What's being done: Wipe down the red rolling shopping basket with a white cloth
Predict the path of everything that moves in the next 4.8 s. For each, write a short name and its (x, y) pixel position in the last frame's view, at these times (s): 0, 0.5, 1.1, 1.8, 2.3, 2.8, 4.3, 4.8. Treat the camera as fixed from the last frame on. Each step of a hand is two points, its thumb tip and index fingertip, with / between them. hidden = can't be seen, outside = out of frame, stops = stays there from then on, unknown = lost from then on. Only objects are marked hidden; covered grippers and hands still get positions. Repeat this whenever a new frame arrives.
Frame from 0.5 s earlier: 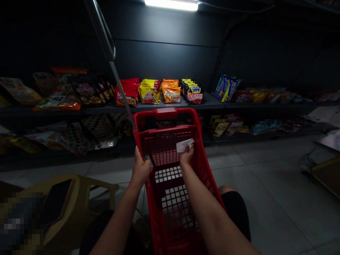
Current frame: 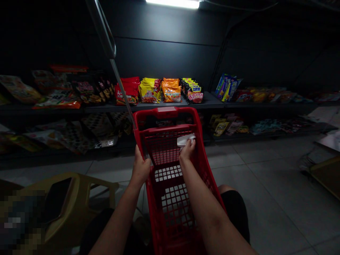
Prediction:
white cloth: (185, 143) (184, 142) (157, 126) (156, 129) (148, 130) (181, 126) (169, 111) (158, 128)

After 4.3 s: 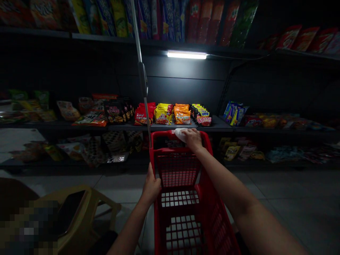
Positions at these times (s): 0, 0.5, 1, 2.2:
white cloth: (181, 134) (170, 148) (172, 153) (211, 197)
right hand: (185, 137)/(181, 133) (179, 150)/(172, 147) (180, 154)/(175, 154) (209, 195)/(208, 195)

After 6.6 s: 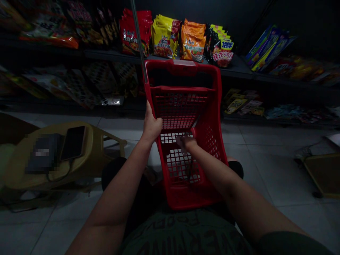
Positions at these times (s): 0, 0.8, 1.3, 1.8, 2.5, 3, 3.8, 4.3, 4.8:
red shopping basket cart: (183, 135) (186, 136) (187, 136) (187, 136) (182, 132) (182, 134) (178, 142) (181, 143) (179, 140)
white cloth: (181, 142) (178, 153) (176, 161) (177, 185) (161, 159) (199, 154) hidden hidden (201, 143)
left hand: (160, 119)/(148, 98) (163, 118)/(153, 95) (164, 119)/(156, 95) (165, 147)/(165, 126) (156, 132)/(153, 120) (158, 139)/(153, 119) (155, 144)/(162, 133) (158, 145)/(167, 137) (157, 144)/(166, 137)

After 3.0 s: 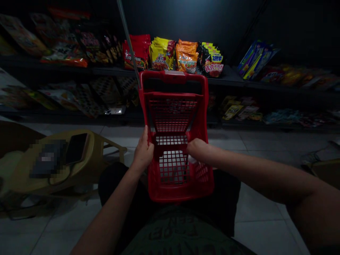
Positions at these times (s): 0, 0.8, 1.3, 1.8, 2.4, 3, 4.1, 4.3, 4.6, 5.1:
red shopping basket cart: (174, 138) (170, 145) (173, 146) (171, 143) (169, 142) (169, 132) (163, 123) (165, 125) (166, 127) (168, 125)
white cloth: (192, 158) hidden hidden (194, 147) (191, 170) (189, 173) (167, 163) (187, 158) (188, 164) (193, 145)
left hand: (151, 143)/(147, 124) (148, 148)/(156, 137) (152, 148)/(160, 141) (151, 148)/(159, 141) (146, 144)/(154, 135) (144, 137)/(150, 126) (148, 128)/(144, 115) (164, 147)/(167, 142) (155, 143)/(144, 129) (152, 140)/(149, 127)

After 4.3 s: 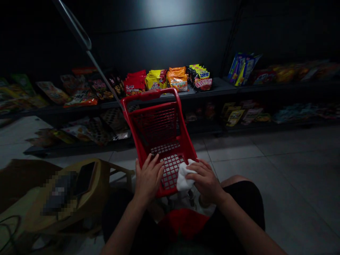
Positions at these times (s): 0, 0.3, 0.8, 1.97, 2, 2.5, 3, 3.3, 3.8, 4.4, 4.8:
red shopping basket cart: (160, 144) (162, 146) (165, 144) (165, 135) (165, 135) (159, 137) (158, 139) (155, 142) (162, 146) (172, 137) (172, 139)
white cloth: (185, 176) (188, 183) (191, 161) (168, 175) (175, 173) (190, 165) (171, 189) (184, 185) (193, 170) (192, 149) (191, 151)
left hand: (162, 167)/(164, 161) (153, 164)/(141, 151) (150, 160)/(147, 148) (155, 156)/(158, 150) (156, 157)/(159, 152) (182, 165)/(181, 165) (184, 166)/(185, 165) (183, 174)/(185, 173) (177, 185)/(180, 184) (172, 160)/(174, 162) (180, 163)/(181, 156)
right hand: (195, 176)/(187, 178) (201, 187)/(190, 186) (200, 164)/(193, 159) (167, 194)/(160, 191) (171, 192)/(164, 189) (187, 169)/(190, 165) (174, 181)/(176, 179) (190, 177)/(190, 175) (193, 173)/(194, 169) (195, 152)/(196, 146) (191, 155)/(191, 150)

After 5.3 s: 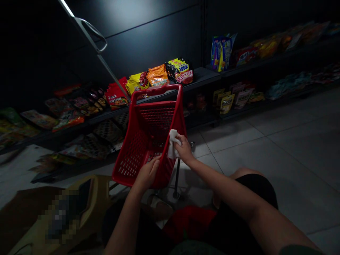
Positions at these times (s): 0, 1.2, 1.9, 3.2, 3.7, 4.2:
white cloth: (174, 142) (169, 156) (177, 130) (180, 107) (168, 135) (167, 147)
right hand: (173, 146)/(172, 141) (170, 156)/(168, 151) (175, 130)/(174, 125) (180, 113)/(178, 103) (171, 140)/(164, 135) (170, 150)/(167, 145)

